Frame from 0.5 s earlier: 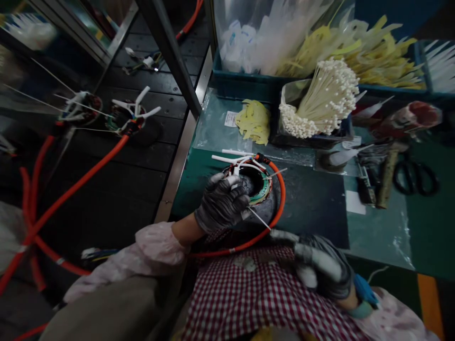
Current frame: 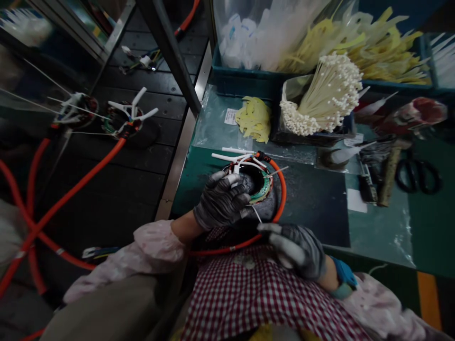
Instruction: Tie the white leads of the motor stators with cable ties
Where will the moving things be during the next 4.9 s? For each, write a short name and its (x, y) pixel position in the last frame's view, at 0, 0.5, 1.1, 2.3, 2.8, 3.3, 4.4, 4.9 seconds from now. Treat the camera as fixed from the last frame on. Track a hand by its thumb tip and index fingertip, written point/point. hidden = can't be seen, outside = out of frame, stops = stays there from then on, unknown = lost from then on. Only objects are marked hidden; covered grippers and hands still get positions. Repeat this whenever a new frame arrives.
motor stator with white leads and orange cable: (251, 181) (252, 180) (250, 181) (242, 177) (246, 179) (247, 176) (273, 196) (280, 188)
small white glue bottle: (343, 154) (343, 154) (343, 154) (343, 154) (340, 151) (282, 205) (300, 222) (310, 203)
left hand: (247, 209)/(248, 199) (248, 208)/(248, 198) (246, 209)/(247, 199) (241, 201)/(248, 201) (246, 174)/(240, 164) (244, 165)/(242, 155) (278, 198)/(281, 181) (300, 172)/(285, 165)

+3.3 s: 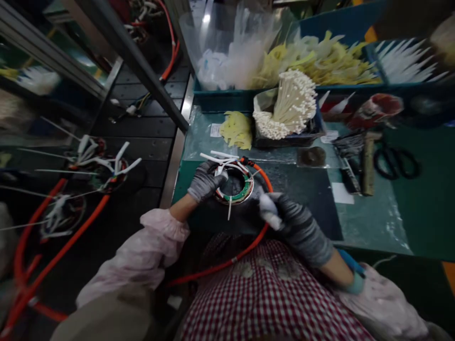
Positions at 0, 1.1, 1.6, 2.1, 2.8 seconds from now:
motor stator with white leads and orange cable: (234, 183) (254, 198) (264, 190) (259, 188) (253, 185)
small white glue bottle: (267, 206) (283, 220) (293, 200) (296, 195) (323, 150)
left hand: (229, 173)/(228, 164) (257, 199)/(261, 183) (278, 173)/(267, 168) unknown
right hand: (265, 211)/(262, 199) (271, 221)/(266, 216) (279, 202)/(278, 193) (286, 196)/(286, 188) (323, 156)/(341, 136)

